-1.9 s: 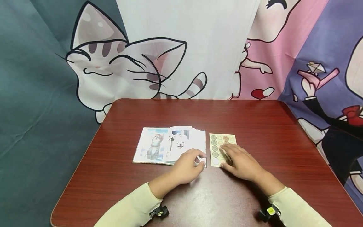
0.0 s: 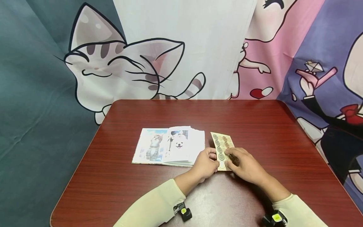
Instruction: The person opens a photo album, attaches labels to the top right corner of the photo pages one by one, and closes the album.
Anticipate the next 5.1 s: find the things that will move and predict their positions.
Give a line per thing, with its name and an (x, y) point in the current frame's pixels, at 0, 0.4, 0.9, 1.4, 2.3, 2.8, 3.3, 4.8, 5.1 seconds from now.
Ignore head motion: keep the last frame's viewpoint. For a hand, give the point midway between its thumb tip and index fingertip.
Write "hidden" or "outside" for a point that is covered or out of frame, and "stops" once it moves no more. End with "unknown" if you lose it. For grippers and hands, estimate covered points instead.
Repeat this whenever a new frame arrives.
yellow sheet of round stickers: (225, 151) (225, 151) (226, 151) (225, 152) (224, 152) (221, 152) (222, 156) (220, 161) (220, 161)
left hand: (219, 159) (219, 160) (220, 160) (219, 160) (217, 159) (214, 159) (212, 161) (199, 162) (188, 160)

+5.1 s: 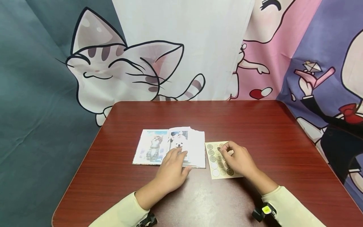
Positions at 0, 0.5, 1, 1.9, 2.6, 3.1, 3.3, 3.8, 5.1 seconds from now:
round gold sticker: (219, 149) (215, 146) (204, 141) (191, 137) (181, 134) (175, 132) (174, 132) (169, 132) (163, 133)
right hand: (223, 152) (218, 147) (207, 142) (193, 137) (183, 132) (177, 131) (176, 131) (171, 130) (164, 131)

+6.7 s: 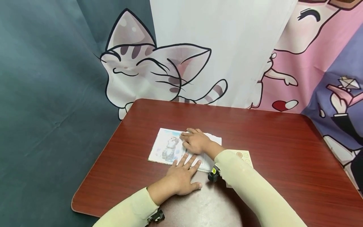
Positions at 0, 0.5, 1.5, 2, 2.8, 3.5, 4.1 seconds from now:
yellow sheet of round stickers: (242, 160) (242, 160) (242, 160) (242, 160) (242, 160) (242, 160) (253, 168)
right hand: (180, 139) (194, 138) (219, 153) (228, 159) (238, 171) (241, 173) (242, 174)

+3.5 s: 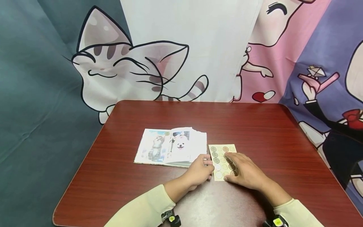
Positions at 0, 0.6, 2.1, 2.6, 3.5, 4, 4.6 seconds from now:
yellow sheet of round stickers: (225, 162) (226, 161) (231, 166) stops
round gold sticker: (217, 161) (217, 161) (223, 161) stops
left hand: (212, 162) (217, 160) (222, 165) (220, 163) (219, 162) stops

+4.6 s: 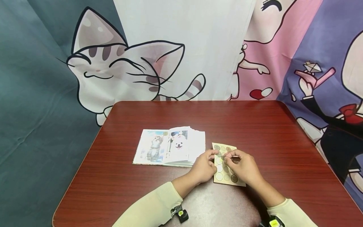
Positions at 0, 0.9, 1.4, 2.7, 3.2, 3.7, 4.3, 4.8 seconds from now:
round gold sticker: (223, 158) (224, 154) (221, 151) (206, 137) (198, 135) (195, 133) (191, 131) (188, 130)
left hand: (216, 161) (212, 157) (192, 155) unknown
right hand: (226, 160) (227, 156) (224, 152) (209, 137) (200, 134) (197, 132) (193, 129) (191, 129)

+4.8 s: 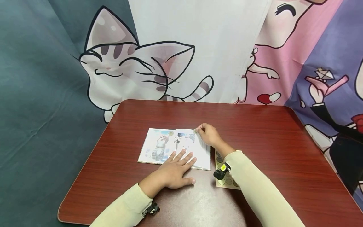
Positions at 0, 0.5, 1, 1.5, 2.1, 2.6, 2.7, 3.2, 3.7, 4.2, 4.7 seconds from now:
photo album page with white dog picture: (186, 146) (186, 146) (186, 146) (186, 146) (186, 146) (186, 146) (186, 146) (185, 142) (178, 135) (164, 141) (161, 144)
right hand: (197, 130) (195, 131) (195, 132) (195, 133) (199, 146) (198, 156) stops

